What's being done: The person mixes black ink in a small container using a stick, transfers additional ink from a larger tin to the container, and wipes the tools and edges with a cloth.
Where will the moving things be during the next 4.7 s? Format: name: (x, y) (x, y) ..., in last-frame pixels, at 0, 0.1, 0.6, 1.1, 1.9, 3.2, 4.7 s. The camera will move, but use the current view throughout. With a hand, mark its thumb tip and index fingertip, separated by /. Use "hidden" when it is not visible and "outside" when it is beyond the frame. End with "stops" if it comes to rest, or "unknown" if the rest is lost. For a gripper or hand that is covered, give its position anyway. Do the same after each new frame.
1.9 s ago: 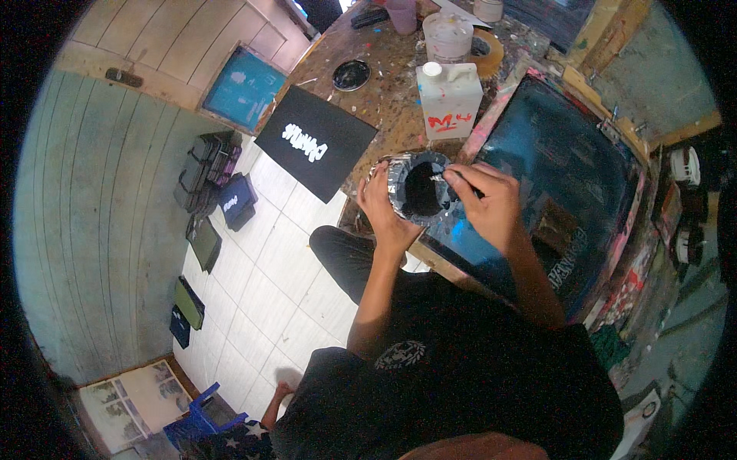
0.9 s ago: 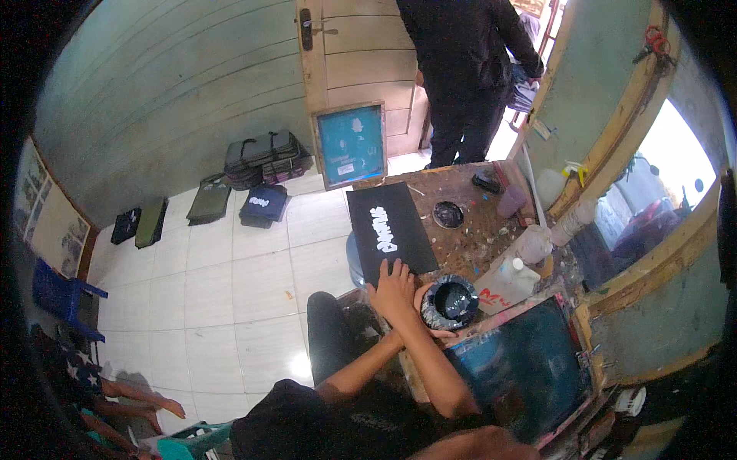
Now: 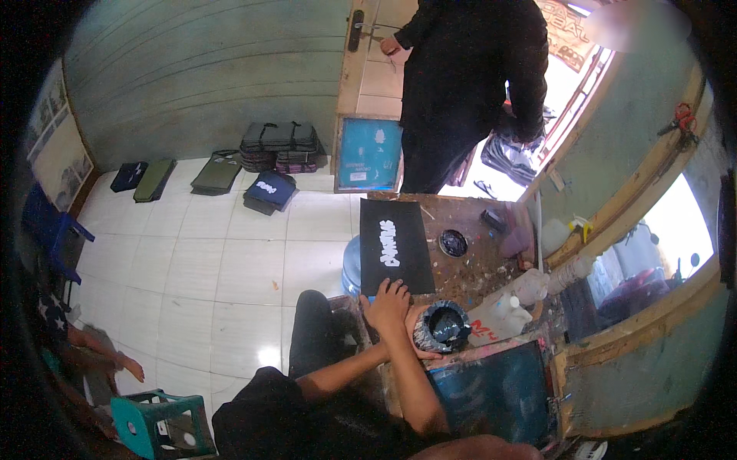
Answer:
small ink-smeared metal can: (442, 327) (442, 328) (443, 327) (444, 326) (457, 320) (437, 347) (435, 344)
stirring stick with black handle: (462, 328) (462, 328) (462, 328) (462, 328) hidden (461, 360) (471, 353)
right hand: (362, 296)/(390, 279) (361, 296)/(390, 278) (362, 295)/(391, 279) (364, 296)/(393, 279) (397, 318)/(417, 294) (452, 364)/(457, 358) (462, 357)/(466, 351)

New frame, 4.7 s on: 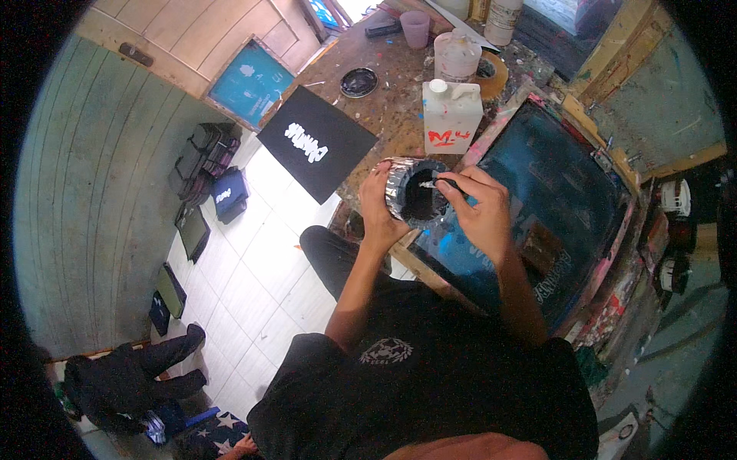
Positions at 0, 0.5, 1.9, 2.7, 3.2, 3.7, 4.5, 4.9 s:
small ink-smeared metal can: (417, 190) (417, 191) (404, 189) (419, 182) (426, 180) (431, 177) (434, 178) (428, 183)
stirring stick with black handle: (436, 184) (440, 189) (423, 186) (449, 167) (459, 162) hidden hidden (459, 171)
left hand: (423, 205)/(389, 167) (423, 206)/(387, 167) (422, 205)/(373, 170) (429, 205)/(387, 163) (435, 205)/(395, 160) (443, 205)/(396, 156) (443, 207)/(400, 157) (435, 205)/(396, 161)
right hand: (441, 188)/(442, 177) (437, 194)/(439, 187) (428, 198)/(422, 183) (441, 181)/(442, 172) (454, 174)/(454, 169) (460, 177)/(454, 167) (471, 179)/(467, 167) (456, 187)/(457, 182)

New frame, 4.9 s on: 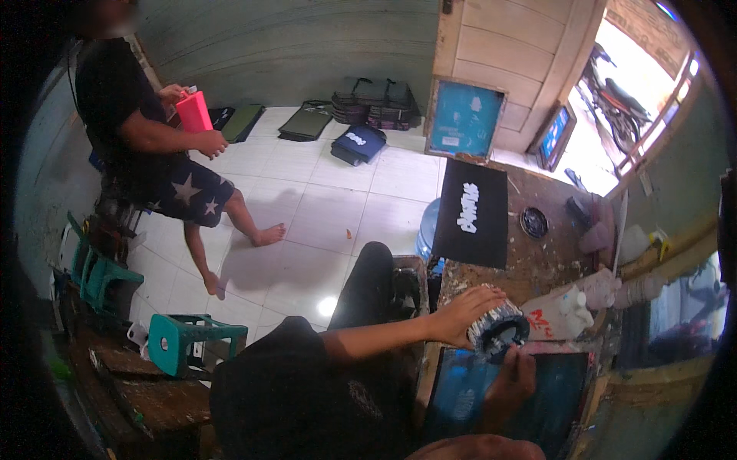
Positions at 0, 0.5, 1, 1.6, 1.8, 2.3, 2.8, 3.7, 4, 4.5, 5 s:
stirring stick with black handle: (514, 344) (513, 346) (500, 348) (505, 345) (520, 345) (511, 351) (512, 351) (509, 345) (498, 346) (502, 343) (504, 349)
right hand: (512, 353)/(513, 351) (517, 357)/(519, 353) (504, 349)/(510, 344) (505, 349)/(512, 344) (514, 351)/(518, 348) (514, 353)/(517, 351) (511, 355)/(513, 352) (509, 353)/(516, 349) (494, 348)/(504, 343) (492, 347)/(500, 342) (501, 354)/(509, 351)

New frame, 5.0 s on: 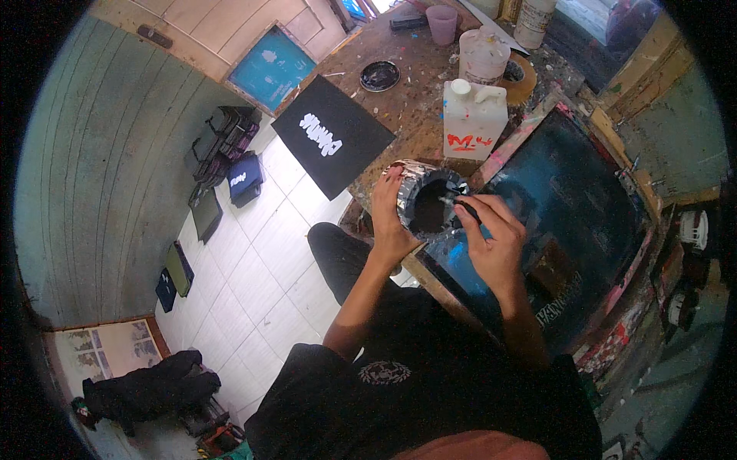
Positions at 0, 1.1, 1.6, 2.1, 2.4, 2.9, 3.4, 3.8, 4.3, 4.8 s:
small ink-smeared metal can: (431, 201) (456, 181) (452, 183) (445, 187) (446, 191) (436, 194) (428, 200) (429, 200) (427, 201) (421, 199)
left hand: (438, 216)/(399, 173) (450, 201)/(423, 163) (457, 208)/(417, 160) (456, 213)/(422, 164) (450, 212)/(420, 169) (442, 213)/(409, 172) (437, 218)/(399, 175) (435, 219)/(399, 175) (434, 217)/(398, 175) (433, 214)/(390, 174)
right hand: (458, 211)/(462, 200) (475, 186)/(480, 175) (489, 175)/(493, 163) (487, 195)/(486, 190) (481, 199)/(482, 192) (469, 202)/(470, 193) (462, 206)/(462, 198) (460, 205)/(461, 196) (463, 203)/(462, 195) (449, 204)/(449, 196)

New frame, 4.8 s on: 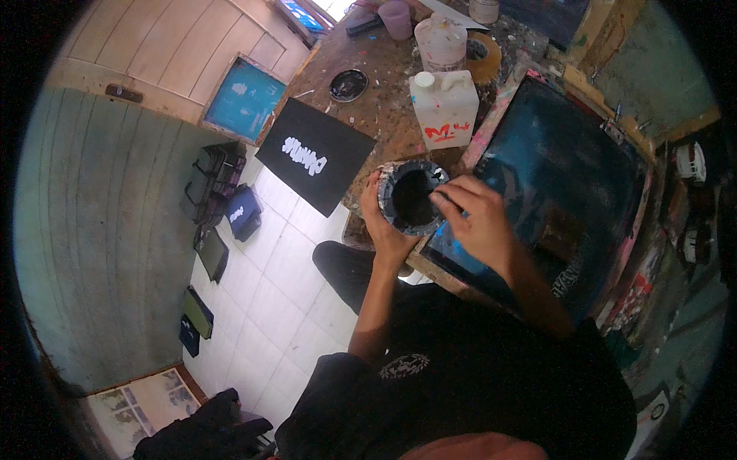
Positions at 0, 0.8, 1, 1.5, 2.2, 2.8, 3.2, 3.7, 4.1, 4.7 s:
small ink-smeared metal can: (413, 197) (393, 189) (395, 190) (400, 193) (403, 194) (405, 191) (404, 190) (407, 195) (409, 200) (410, 203)
stirring stick with black handle: (439, 194) (433, 177) (439, 174) (441, 158) (446, 150) (450, 147) (448, 147) (422, 182) (426, 198) (424, 201)
left hand: (429, 209)/(378, 180) (427, 204)/(364, 175) (428, 210)/(370, 176) (424, 225)/(379, 173) (422, 229)/(381, 173) (421, 226)/(382, 172) (421, 224)/(384, 170) stops
right hand: (440, 197)/(438, 188) (459, 176)/(454, 165) (463, 162)/(460, 157) (460, 125)/(460, 133) (454, 115)/(454, 129) (461, 112)/(459, 125) (460, 110)/(460, 124) (425, 189)/(422, 175) (430, 201)/(430, 188) (426, 203)/(425, 190)

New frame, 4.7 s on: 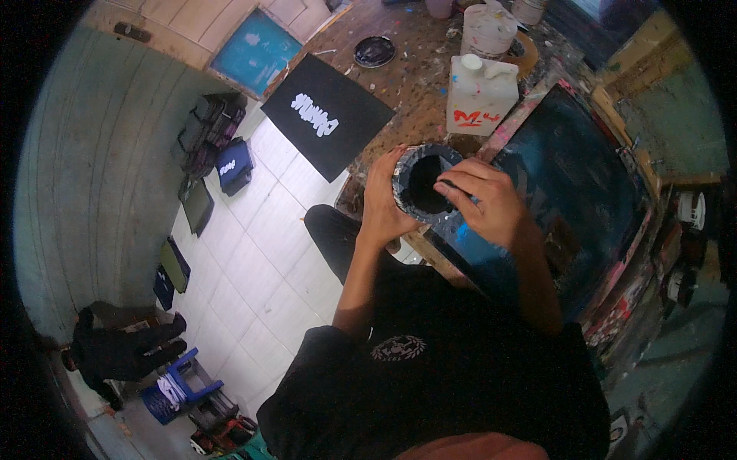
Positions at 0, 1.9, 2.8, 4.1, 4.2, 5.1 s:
small ink-smeared metal can: (427, 183) (425, 145) stops
black ink tin with white label: (679, 284) (677, 284) (689, 308) (685, 294) stops
ink-coated black spoon: hidden hidden hidden (686, 279) (686, 271) (702, 296)
left hand: (433, 203)/(404, 149) (374, 176)/(326, 148) (620, 304)/(643, 284) (667, 294)/(687, 258) (663, 292)/(682, 252) (669, 295)/(686, 264)
right hand: (446, 186)/(447, 174) (683, 271)/(691, 288) unknown

